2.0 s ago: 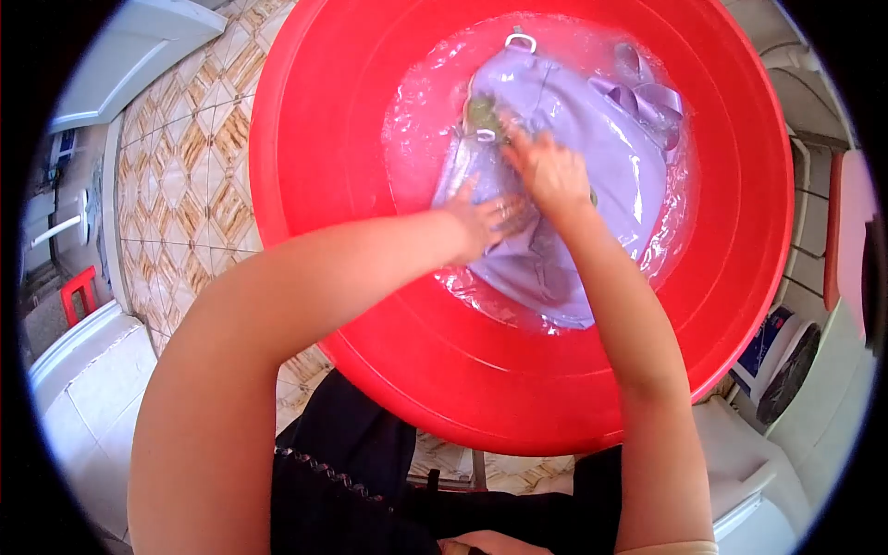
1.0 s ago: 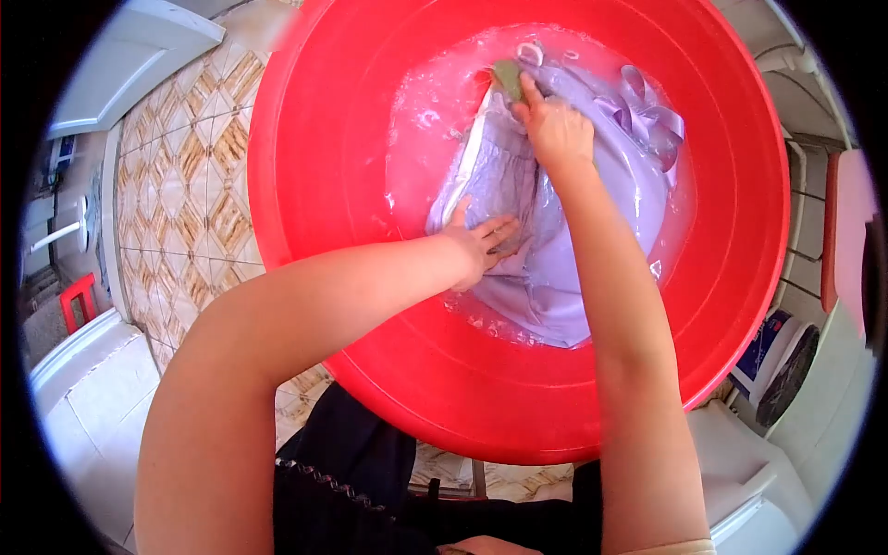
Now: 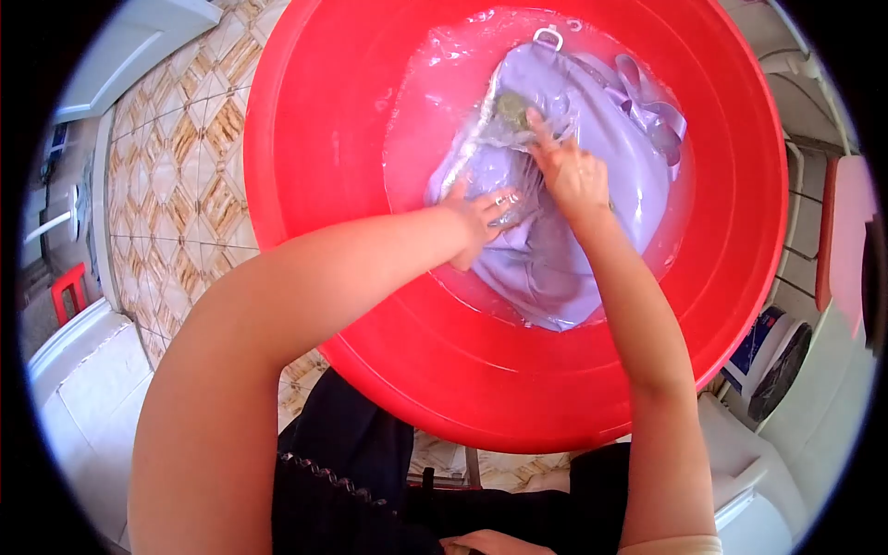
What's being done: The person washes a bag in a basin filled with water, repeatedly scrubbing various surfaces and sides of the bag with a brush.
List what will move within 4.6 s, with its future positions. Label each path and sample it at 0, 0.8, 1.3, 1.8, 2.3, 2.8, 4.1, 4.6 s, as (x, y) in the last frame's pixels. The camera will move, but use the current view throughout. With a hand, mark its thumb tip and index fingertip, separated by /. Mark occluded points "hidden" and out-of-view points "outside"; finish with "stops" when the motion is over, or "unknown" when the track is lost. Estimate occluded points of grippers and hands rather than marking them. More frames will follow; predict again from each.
lavender fabric bag: hidden (561, 184) (565, 178) (568, 173) (546, 191) (537, 196) (533, 215) (532, 215)
green scrubbing brush: (534, 132) (529, 163) (542, 122) (551, 139) (639, 119) (565, 174) (578, 117) (579, 88)
right hand: (532, 159)/(526, 120) (529, 185)/(517, 151) (543, 138)/(539, 112) (541, 158)/(533, 124) (639, 132)/(657, 111) (573, 194)/(584, 159) (577, 132)/(579, 108) (560, 100)/(563, 80)

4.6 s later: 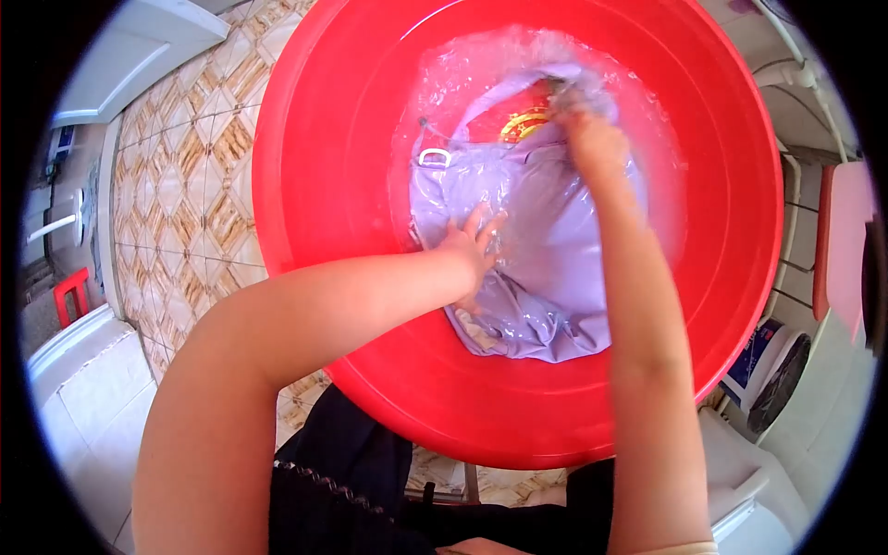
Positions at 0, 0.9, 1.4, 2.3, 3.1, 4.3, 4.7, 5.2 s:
lavender fabric bag: (530, 239) (541, 234) (519, 244) (537, 246) (545, 244) (584, 258) (743, 259) (700, 208)
green scrubbing brush: (576, 111) (618, 125) (541, 246) (583, 171) (557, 214) (690, 238) hidden hidden
left hand: (473, 313)/(508, 248) (522, 188)/(501, 169) (480, 161)/(472, 115) (495, 270)/(514, 228) (495, 275)/(514, 224) (547, 205)/(529, 195) (545, 204)/(541, 200) (469, 38)/(465, 53)
right hand: (557, 124)/(560, 104) (609, 111)/(610, 116) (551, 262)/(552, 218) (576, 190)/(584, 158) (573, 223)/(576, 186) (673, 251)/(655, 243) unknown

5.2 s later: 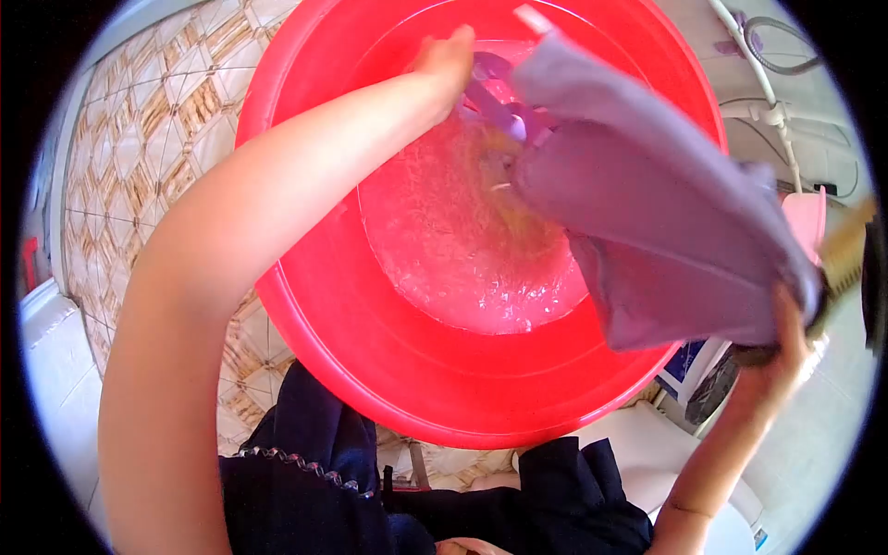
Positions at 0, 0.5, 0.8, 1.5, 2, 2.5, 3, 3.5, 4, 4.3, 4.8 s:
lavender fabric bag: (659, 215) (491, 209) (488, 223) (504, 248) (507, 238) (505, 220) (508, 235) (509, 230) stops
green scrubbing brush: (821, 284) (482, 232) (610, 230) (556, 189) (510, 176) (545, 173) (496, 144) (523, 131) (514, 141) (503, 134) (509, 115)
left hand: (469, 35)/(457, 48) (461, 148)/(451, 124) (430, 172)/(457, 128) (437, 294)/(451, 238) (439, 290)/(462, 235) (440, 235)/(451, 196) (433, 286)/(461, 246) (430, 280)/(463, 246) unknown
right hand: (777, 296)/(802, 267) (500, 263)/(499, 249) (610, 225)/(613, 230) (547, 206)/(563, 176) (515, 209)/(520, 172) (546, 187)/(555, 180) (500, 164)/(502, 134) (521, 155)/(528, 127) (511, 162)/(522, 134) (505, 152)/(514, 127) (504, 141)/(512, 114)

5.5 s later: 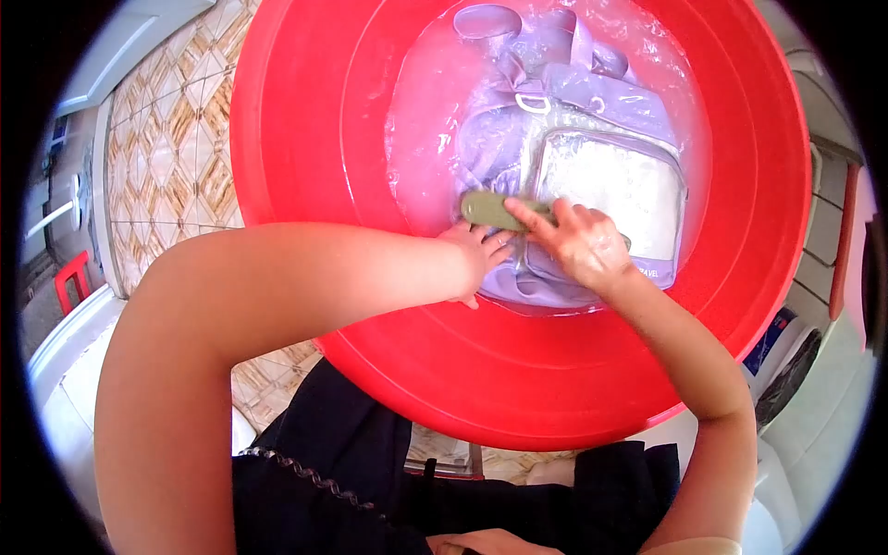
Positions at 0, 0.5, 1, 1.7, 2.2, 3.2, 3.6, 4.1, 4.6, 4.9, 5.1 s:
lavender fabric bag: (572, 180) (571, 175) (571, 169) (571, 167) (577, 175) (556, 174) (544, 164) (542, 176) (551, 174) (552, 176) (565, 178)
green scrubbing brush: (520, 215) (503, 201) (503, 172) (584, 91) (670, 245) (704, 119) (674, 194) (574, 115) (580, 113) (523, 168) (592, 118)
right hand: (538, 220)/(517, 182) (515, 209)/(500, 171) (514, 191)/(512, 162) (586, 119)/(605, 88) (653, 270)/(657, 254) (693, 124)/(681, 105) (659, 192)/(689, 178) (577, 138)/(577, 100) (579, 146)/(575, 105) (534, 199)/(526, 157) (591, 148)/(593, 107)

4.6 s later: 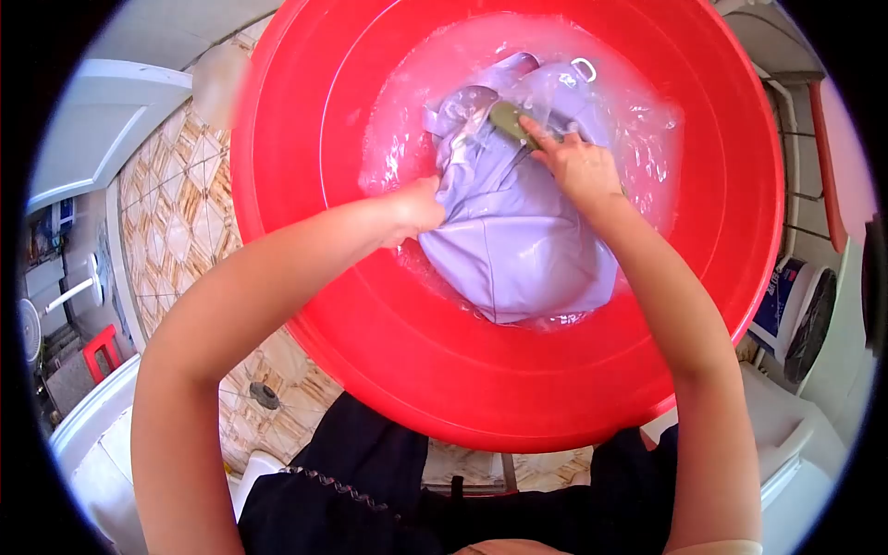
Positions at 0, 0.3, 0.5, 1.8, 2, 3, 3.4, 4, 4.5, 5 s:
lavender fabric bag: (516, 194) (520, 196) (528, 195) (541, 207) (533, 219) (529, 213) (522, 223) (527, 223) (599, 200) (535, 211)
green scrubbing brush: (527, 132) (486, 196) (537, 134) (577, 102) (511, 165) (541, 131) (531, 165) (627, 250) (779, 138) (641, 87)
left hand: (451, 219)/(453, 193) (441, 191)/(438, 166) (454, 188)/(444, 160) (471, 232)/(488, 206) (475, 265)/(505, 235) (464, 275)/(508, 258) (459, 304)/(509, 284) (500, 206)/(460, 201) (498, 234)/(490, 196) (511, 299)/(487, 283)
right hand: (535, 162)/(520, 126) (502, 221)/(486, 185) (543, 162)/(536, 123) (575, 123)/(574, 88) (543, 170)/(533, 131) (547, 151)/(536, 111) (539, 185)/(530, 146) (615, 223)/(604, 236) (747, 113)/(752, 103) (631, 103)/(645, 91)

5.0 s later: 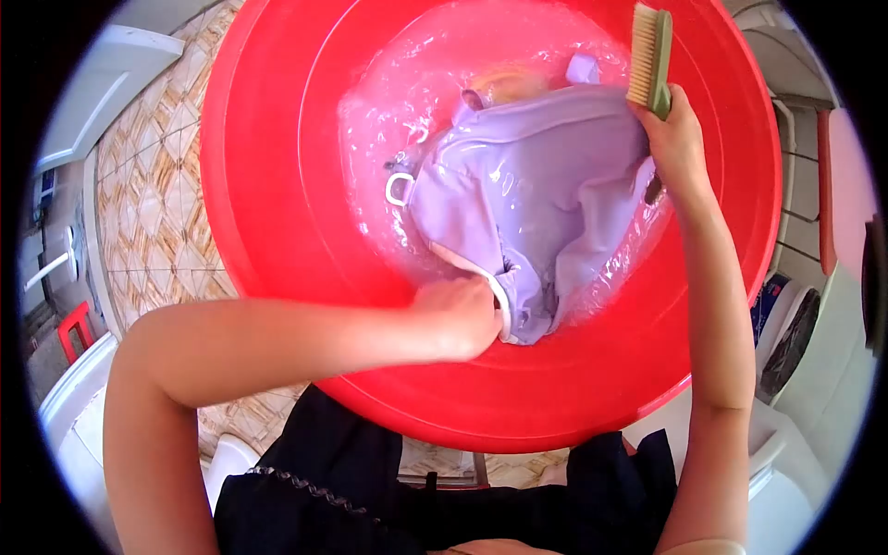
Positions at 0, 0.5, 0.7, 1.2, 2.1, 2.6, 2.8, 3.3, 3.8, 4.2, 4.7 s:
lavender fabric bag: (527, 201) (528, 189) (520, 196) (523, 199) (473, 245) (470, 273) (518, 212) (685, 36) (570, 123) (527, 186) (515, 188)
green scrubbing brush: (652, 86) (507, 190) (566, 115) (561, 94) (519, 297) (557, 283) (678, 190) (848, 218) (709, 184) (606, 246) (533, 184)
left hand: (495, 292)/(469, 273) (467, 256)/(489, 199) (457, 278)/(485, 216) (451, 295)/(489, 228) (543, 190)/(532, 157) (488, 263)/(468, 238) (483, 103)/(481, 118) outside (493, 139)/(558, 104) (436, 317)/(439, 263) (425, 248)/(460, 174)
right hand: (640, 101)/(656, 90) (513, 214)/(512, 160) (561, 145)/(555, 103) (563, 110)/(570, 74) (510, 346)/(513, 287) (555, 321)/(555, 274) (638, 217)/(649, 181) unknown

